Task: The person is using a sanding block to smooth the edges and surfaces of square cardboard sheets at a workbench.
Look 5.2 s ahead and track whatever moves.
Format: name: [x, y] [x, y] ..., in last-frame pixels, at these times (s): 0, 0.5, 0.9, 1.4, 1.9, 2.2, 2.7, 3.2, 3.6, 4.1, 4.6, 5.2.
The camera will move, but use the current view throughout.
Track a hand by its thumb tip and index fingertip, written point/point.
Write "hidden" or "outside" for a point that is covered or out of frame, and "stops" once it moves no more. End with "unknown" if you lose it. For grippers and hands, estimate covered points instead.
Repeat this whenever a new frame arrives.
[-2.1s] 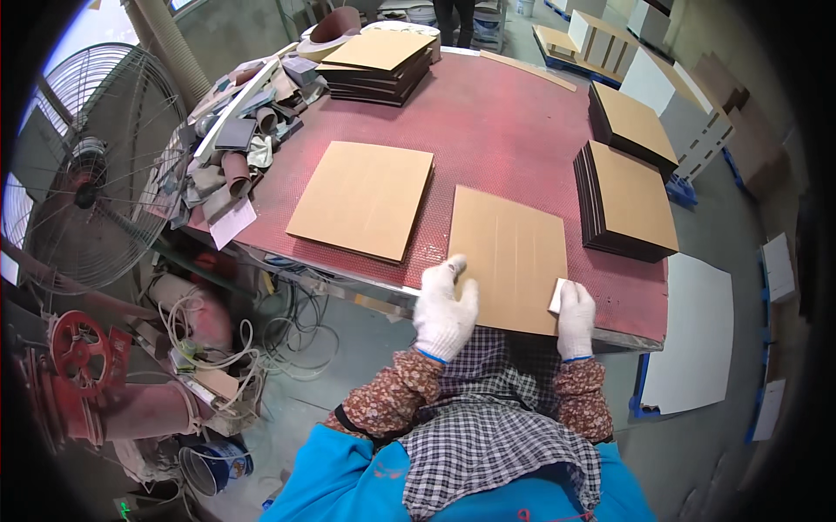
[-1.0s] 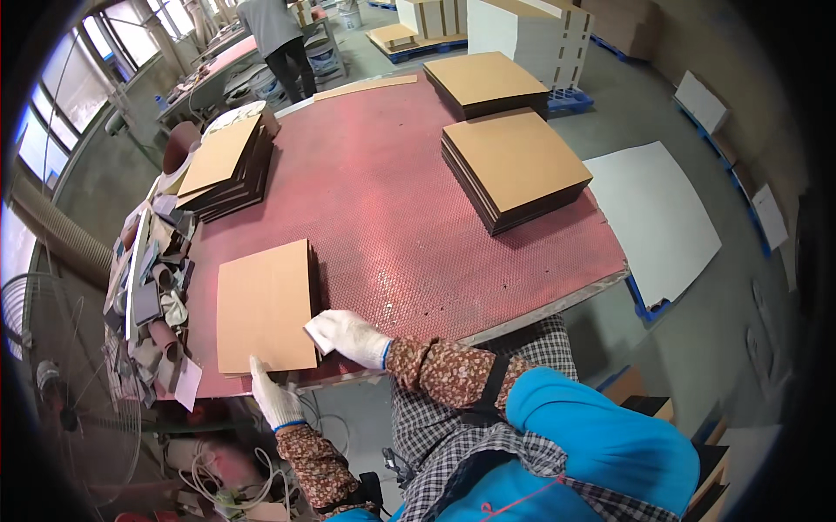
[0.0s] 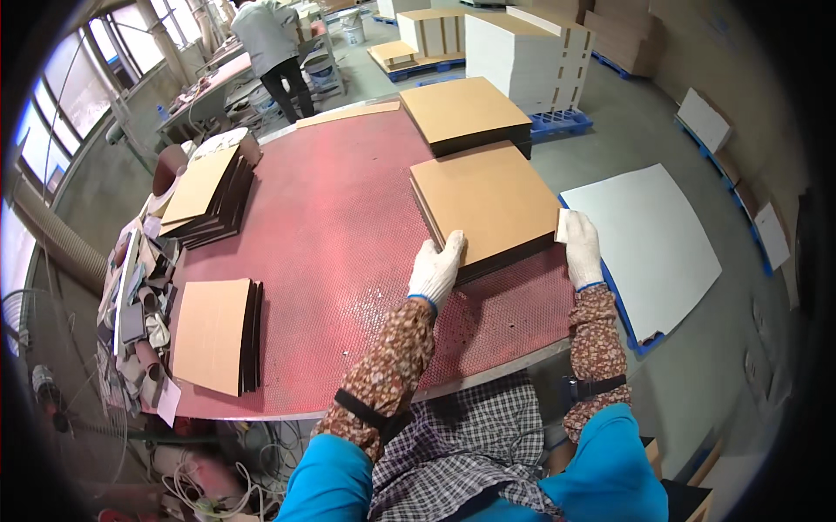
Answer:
small white sanding block: [562, 226] [495, 322] [468, 375] [497, 372] [507, 355] [496, 361] [474, 353] [437, 258] [467, 335] [451, 351] [414, 269] [434, 369]
square tan cardboard sheet: [485, 202] [415, 276] [373, 339] [391, 332] [405, 324] [406, 327] [400, 330] [396, 332] [397, 329] [394, 329] [393, 331] [398, 325]
left hand: [458, 231]/[453, 249] [364, 310]/[368, 310] [331, 371]/[335, 366] [364, 364]/[348, 353] [385, 360]/[357, 361] [362, 325]/[321, 311] [367, 328]/[340, 304] [370, 331]/[341, 305] [370, 328]/[340, 304] stops
right hand: [574, 213]/[561, 216] [504, 310]/[495, 298] [476, 359]/[460, 349] [505, 357]/[493, 356] [518, 339]/[507, 338] [494, 351]/[504, 356] [469, 351]/[485, 353] [431, 261]/[449, 263] [461, 334]/[478, 337] [446, 352]/[459, 354] [408, 267]/[427, 269] [430, 370]/[447, 375]

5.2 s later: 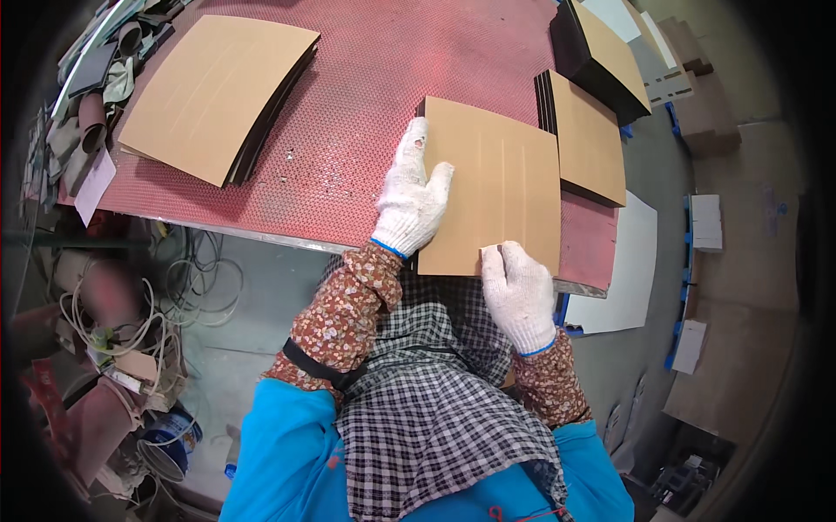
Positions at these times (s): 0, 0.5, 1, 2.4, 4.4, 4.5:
small white sanding block: [490, 252] [493, 131] [485, 245] [237, 191] [522, 147] [522, 147]
square tan cardboard sheet: [490, 188] [482, 192] [487, 188] [223, 98] [210, 92] [210, 92]
left hand: [444, 167]/[416, 124] [446, 170]/[417, 126] [442, 169]/[414, 127] [164, 111]/[145, 104] [433, 174]/[416, 128] [432, 173]/[416, 128]
right hand: [489, 251]/[496, 265] [491, 130]/[498, 143] [484, 244]/[493, 256] [241, 174]/[250, 158] [518, 155]/[525, 158] [517, 153]/[525, 155]

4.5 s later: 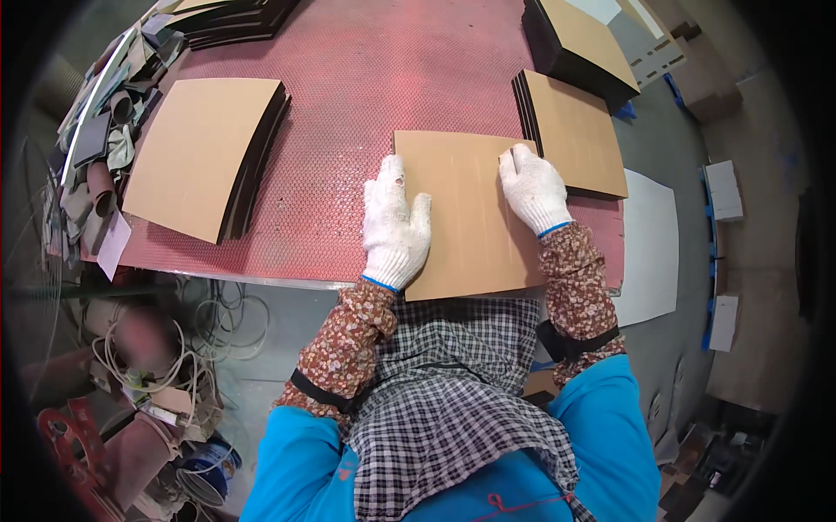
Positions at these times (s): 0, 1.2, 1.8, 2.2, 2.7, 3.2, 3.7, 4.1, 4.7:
small white sanding block: [507, 155] [489, 150] [487, 271] [475, 224] [472, 178] [538, 248] [511, 251] [308, 247] [343, 248]
square tan cardboard sheet: [468, 215] [463, 212] [468, 210] [467, 204] [468, 209] [472, 208] [445, 197] [223, 156] [190, 159]
left hand: [417, 199]/[394, 159] [420, 196]/[396, 157] [422, 194]/[400, 157] [422, 194]/[394, 155] [428, 192]/[397, 155] [421, 221]/[399, 190] [366, 208]/[347, 188] [175, 182]/[169, 179] [178, 187]/[158, 170]
right hand: [502, 163]/[512, 162] [488, 158]/[497, 162] [485, 271]/[497, 277] [469, 226]/[481, 235] [467, 179]/[477, 190] [536, 242]/[541, 247] [521, 238]/[509, 243] [309, 228]/[306, 225] [351, 251]/[352, 240]

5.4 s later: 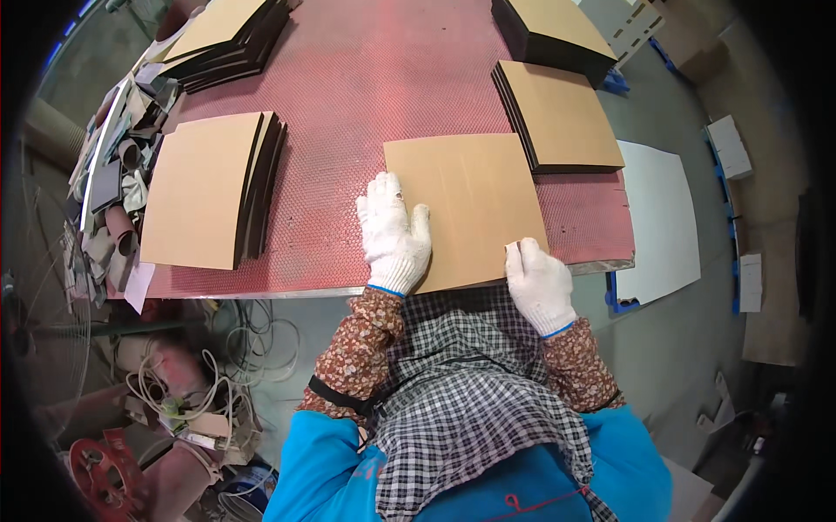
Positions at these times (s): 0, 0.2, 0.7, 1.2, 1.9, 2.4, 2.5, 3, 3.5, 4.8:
small white sanding block: [513, 251] [501, 193] [501, 193] [496, 255] [478, 169] [476, 256] [475, 254] [451, 148] [476, 261] [249, 249]
square tan cardboard sheet: [465, 210] [461, 211] [460, 210] [465, 206] [460, 206] [468, 202] [467, 201] [460, 205] [463, 200] [209, 187]
left hand: [420, 210]/[387, 175] [417, 212]/[387, 176] [418, 208]/[390, 174] [422, 207]/[390, 173] [423, 206]/[394, 174] [426, 205]/[393, 173] [427, 206]/[393, 174] [428, 203]/[393, 172] [421, 203]/[396, 180] [175, 220]/[161, 213]
right hand: [510, 247]/[520, 255] [496, 193]/[506, 201] [500, 192]/[510, 201] [494, 262]/[502, 259] [476, 170]/[489, 177] [474, 255]/[485, 264] [471, 254]/[483, 262] [448, 146]/[461, 154] [479, 254]/[493, 260] [242, 235]/[245, 230]

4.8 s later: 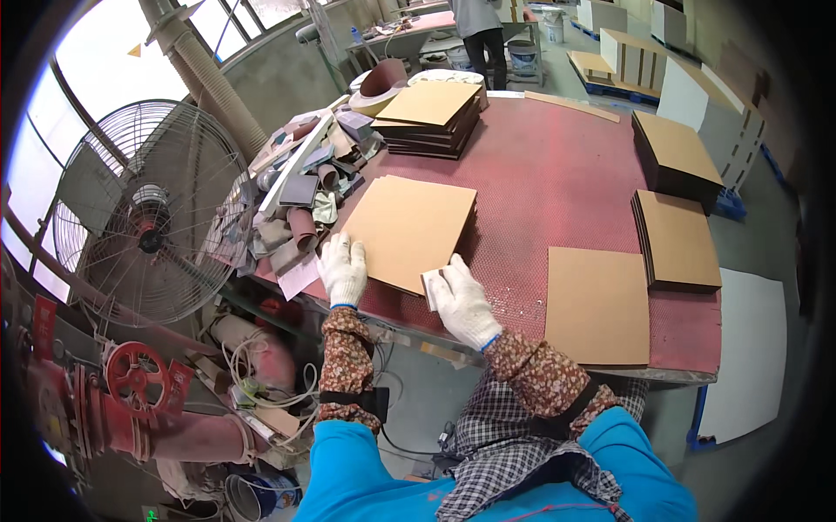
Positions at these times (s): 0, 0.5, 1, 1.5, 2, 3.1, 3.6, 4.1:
small white sanding block: [432, 287] [568, 333] [627, 352] [624, 284] [628, 324] [611, 281] [596, 349] [595, 254]
left hand: [361, 245]/[348, 234] [486, 286]/[477, 256] [563, 301]/[545, 271] [561, 304]/[545, 274] unknown
right hand: [433, 274]/[432, 273] [573, 319]/[572, 328] [625, 350]/[632, 358] [622, 283]/[629, 290] [625, 321]/[632, 329] [608, 279]/[616, 290] [593, 350]/[599, 356] [592, 251]/[601, 261]

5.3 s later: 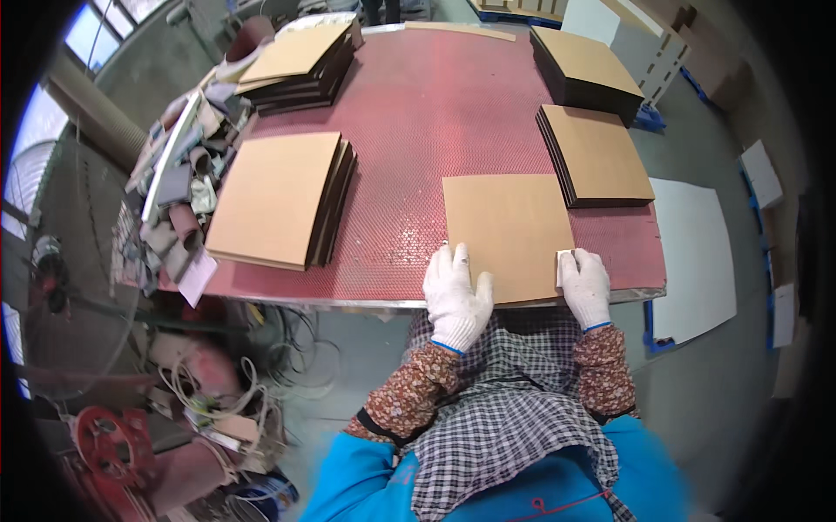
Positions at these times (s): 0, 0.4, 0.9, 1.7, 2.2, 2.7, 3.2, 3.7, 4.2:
small white sanding block: [564, 266] [516, 265] [358, 250] [477, 285] [514, 266] [590, 246] [645, 183] [620, 208] [619, 241]
square tan cardboard sheet: [508, 239] [443, 229] [284, 202] stops
stack of tan cardboard sheets: [596, 155] [596, 155] [596, 155] [596, 155] [596, 155] [596, 155] [588, 160] [562, 185] [537, 215]
left hand: [476, 273]/[457, 248] [387, 230]/[361, 218] [262, 223]/[242, 211] [460, 287]/[460, 274] [495, 271]/[492, 261] [533, 267]/[526, 245] [568, 170]/[550, 166] [538, 214]/[513, 204] [571, 398]/[605, 376]
right hand: [568, 254]/[567, 264] [518, 249]/[502, 252] [367, 229]/[351, 244] [479, 265]/[468, 298] [517, 283]/[504, 260] [602, 244]/[595, 241] [648, 179]/[638, 181] [624, 202]/[615, 209] [627, 235]/[609, 235]

